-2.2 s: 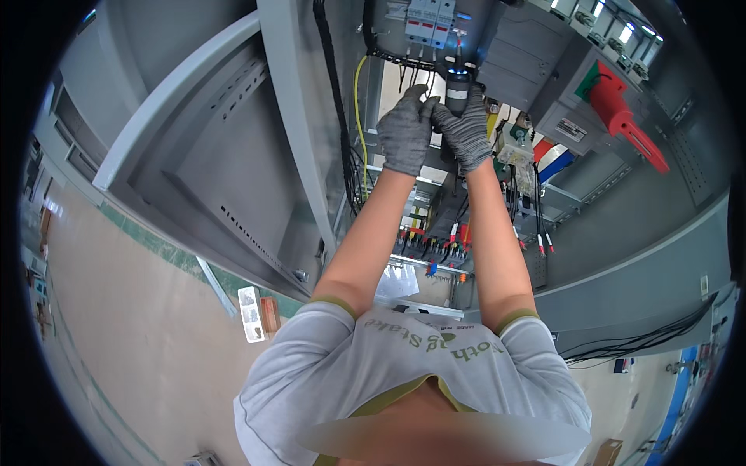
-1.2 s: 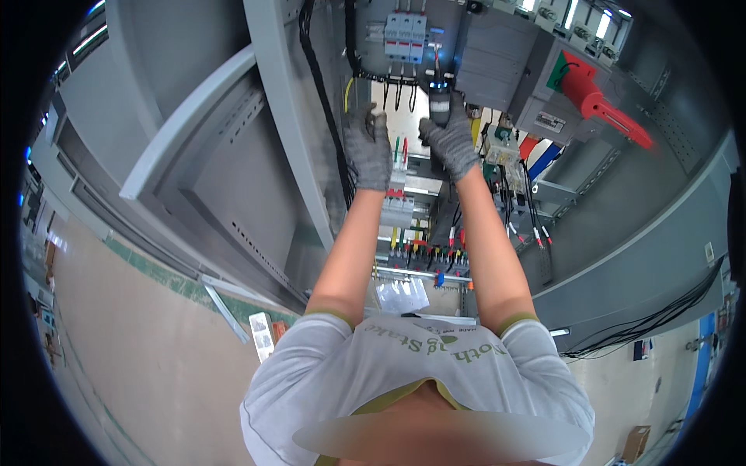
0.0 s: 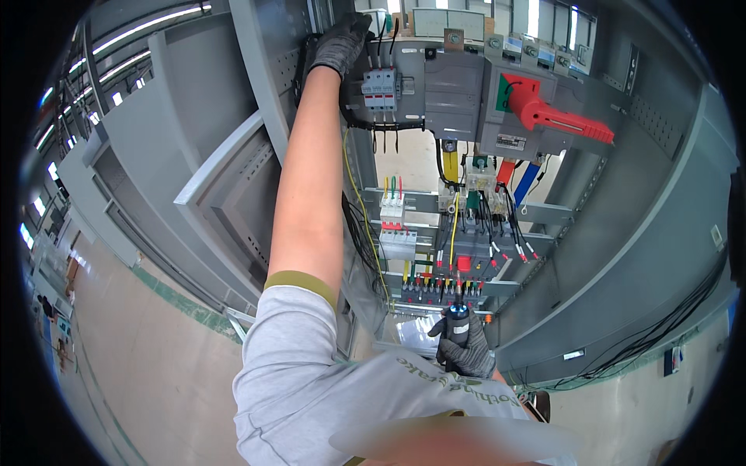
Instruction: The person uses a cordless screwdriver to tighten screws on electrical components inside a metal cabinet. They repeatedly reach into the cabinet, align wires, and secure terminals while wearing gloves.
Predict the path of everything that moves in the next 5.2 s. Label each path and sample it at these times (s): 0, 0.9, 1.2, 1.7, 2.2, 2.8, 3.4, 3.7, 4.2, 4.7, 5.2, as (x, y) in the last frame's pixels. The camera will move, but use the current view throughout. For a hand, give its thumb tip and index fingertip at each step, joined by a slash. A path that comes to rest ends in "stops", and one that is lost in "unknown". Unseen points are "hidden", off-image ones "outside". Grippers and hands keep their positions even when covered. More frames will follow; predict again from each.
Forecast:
cordless screwdriver: (457, 330) (452, 324) (450, 321) (449, 328) (447, 320) (451, 320) (490, 345) (486, 354) (482, 379) (495, 376) (494, 345)
left hand: (367, 19)/(359, 16) (375, 21)/(372, 20) (373, 25)/(372, 22) (395, 28)/(390, 23) (397, 22)/(398, 23) outside/(383, 15) (412, 212)/(426, 194) (565, 464)/outside outside (446, 234)/(442, 224) (441, 207)/(438, 201)
right hand: (442, 344)/(449, 310) (439, 344)/(445, 299) (437, 340)/(441, 298) (436, 345)/(438, 306) (434, 339)/(438, 301) (437, 342)/(443, 300) (474, 362)/(479, 336) (471, 377)/(475, 353) (469, 397)/(475, 372) (483, 393)/(492, 372) (480, 359)/(495, 344)

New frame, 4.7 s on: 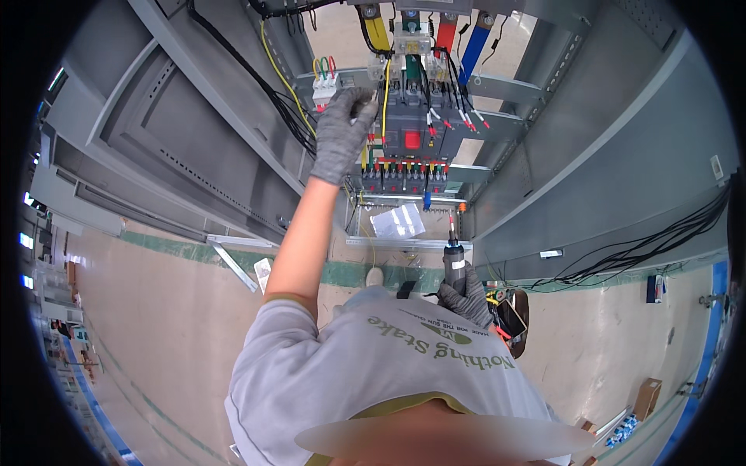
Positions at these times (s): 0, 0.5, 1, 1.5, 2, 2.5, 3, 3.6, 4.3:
cordless screwdriver: (455, 269) (450, 232) (435, 169) (451, 151) (448, 142) stops
left hand: (373, 106)/(370, 95) (370, 79)/(367, 74) (424, 135)/(426, 122) (421, 67)/(464, 79) (433, 79)/(452, 77) (446, 93)/(448, 89) (437, 81)/(455, 91) (423, 75)/(453, 78) (431, 74)/(454, 83)
right hand: (441, 289)/(452, 264) (433, 248)/(452, 232) (431, 176)/(432, 163) (450, 141)/(435, 140) (452, 139)/(434, 139) (448, 140)/(434, 135) (451, 141)/(437, 136) (449, 142)/(437, 136) (452, 143)/(438, 130)

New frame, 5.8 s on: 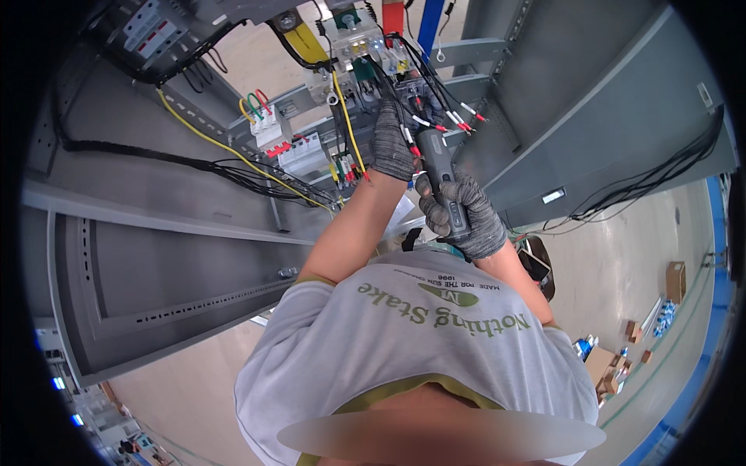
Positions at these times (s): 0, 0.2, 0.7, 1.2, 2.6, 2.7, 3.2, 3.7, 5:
cordless screwdriver: (439, 172) (444, 195) (457, 248) (494, 263) (512, 332) (513, 331) (521, 325) (516, 236) (448, 143)
clear plastic terminal cover: (410, 93) (422, 119) (453, 189) (477, 213) (503, 248) (503, 245) hidden hidden hidden
left hand: (394, 86)/(415, 81) (409, 110)/(428, 106) (442, 172)/(459, 185) (483, 207)/(482, 208) (494, 264)/(500, 260) (493, 262)/(500, 256) (488, 258)/(490, 252) (427, 181)/(427, 176) (410, 74)/(421, 66)
right hand: (452, 184)/(424, 167) (454, 211)/(430, 188) (462, 252)/(450, 251) (499, 270)/(482, 259) (514, 336)/(506, 327) (514, 334)/(507, 326) (519, 328)/(516, 317) (519, 257)/(511, 235) (457, 154)/(435, 137)

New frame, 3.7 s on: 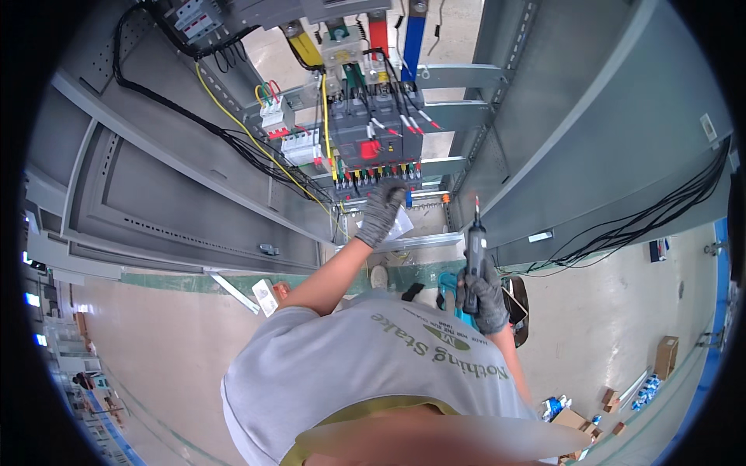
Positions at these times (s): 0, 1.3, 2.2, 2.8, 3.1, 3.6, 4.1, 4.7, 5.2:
cordless screwdriver: (474, 259) (407, 149) (407, 146) (405, 146) (403, 142) (402, 144) (405, 144) (410, 148) (414, 172)
left hand: (403, 192)/(404, 187) (397, 88)/(410, 82) (398, 81)/(409, 83) (395, 80)/(409, 81) (397, 81)/(408, 83) (395, 81)/(405, 83) (394, 80)/(403, 84) (398, 79)/(405, 86) (404, 98)/(411, 102)
right hand: (471, 279)/(471, 258) (408, 157)/(401, 143) (410, 152)/(400, 141) (414, 154)/(401, 139) (409, 152)/(400, 146) (406, 152)/(397, 144) (409, 153)/(399, 141) (412, 156)/(401, 145) (410, 182)/(408, 166)

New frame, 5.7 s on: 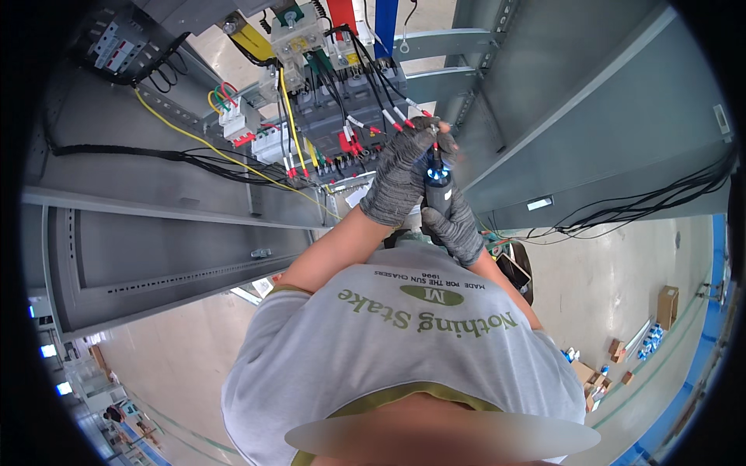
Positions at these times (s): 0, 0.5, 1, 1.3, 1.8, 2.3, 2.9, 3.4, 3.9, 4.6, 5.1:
cordless screwdriver: (438, 196) (454, 199) (443, 199) (437, 195) (426, 191) (423, 188) (392, 151) (382, 141) (383, 147) (383, 151) (378, 145)
black wire with red ring terminal: (401, 96) (401, 96) (397, 97) (396, 97) (383, 102) (373, 100) (347, 94) (341, 83) stops
small terminal screw: (435, 130) (451, 129) (428, 124) (425, 119) (413, 116) (407, 110) (372, 78) (366, 67) (366, 70) (364, 72) (361, 65)
left hand: (428, 135)/(440, 127) (413, 140)/(426, 121) (415, 114)/(413, 104) (419, 115)/(415, 108) (406, 115)/(400, 107) (404, 112)/(397, 107) (374, 86)/(369, 75) (360, 77)/(357, 67) (361, 81)/(357, 72) (357, 76)/(356, 70) (351, 72)/(351, 65)
right hand: (424, 213)/(427, 185) (438, 220)/(440, 190) (431, 217)/(431, 198) (426, 212)/(425, 198) (421, 209)/(413, 204) (419, 200)/(412, 198) (386, 160)/(379, 165) (371, 143)/(364, 147) (373, 153)/(366, 151) (376, 165)/(370, 154) (368, 155)/(363, 152)

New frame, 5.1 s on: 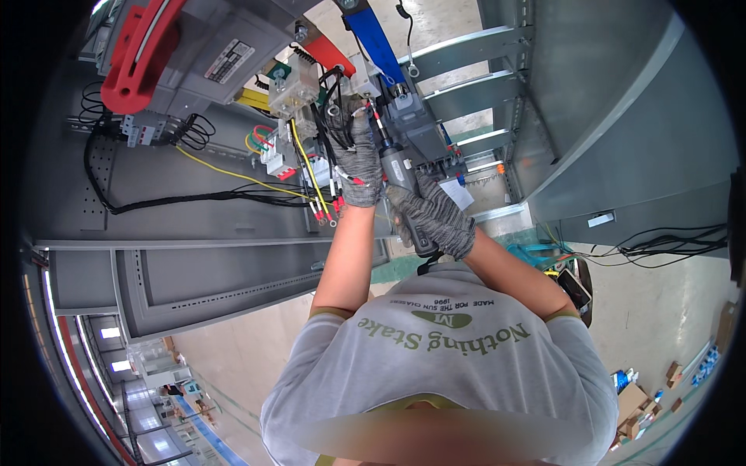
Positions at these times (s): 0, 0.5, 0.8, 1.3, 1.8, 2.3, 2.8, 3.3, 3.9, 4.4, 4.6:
cordless screwdriver: (401, 181) (397, 176) (396, 177) (399, 184) (390, 187) (392, 184) (391, 182) (392, 182) (435, 85) (407, 37) (405, 27)
black wire with red ring terminal: (344, 123) (343, 120) (343, 120) (349, 113) (338, 109) (335, 103) (335, 101) (340, 99) (337, 96) (342, 83) hidden
left hand: (360, 112)/(360, 103) (360, 108)/(357, 97) (360, 106)/(354, 94) (367, 93)/(362, 84) (359, 92)/(356, 84) (358, 86)/(358, 80) (357, 84)/(354, 76) (360, 88)/(354, 76) (357, 122)/(345, 102) (344, 105)/(331, 79) (329, 88)/(318, 65)
right hand: (388, 195)/(389, 187) (384, 190)/(385, 181) (387, 184)/(381, 190) (404, 185)/(384, 178) (385, 198)/(378, 173) (387, 195)/(376, 171) (385, 190)/(377, 169) (374, 197)/(379, 157) (395, 114)/(419, 75) (374, 64)/(395, 36) (372, 61)/(392, 34)

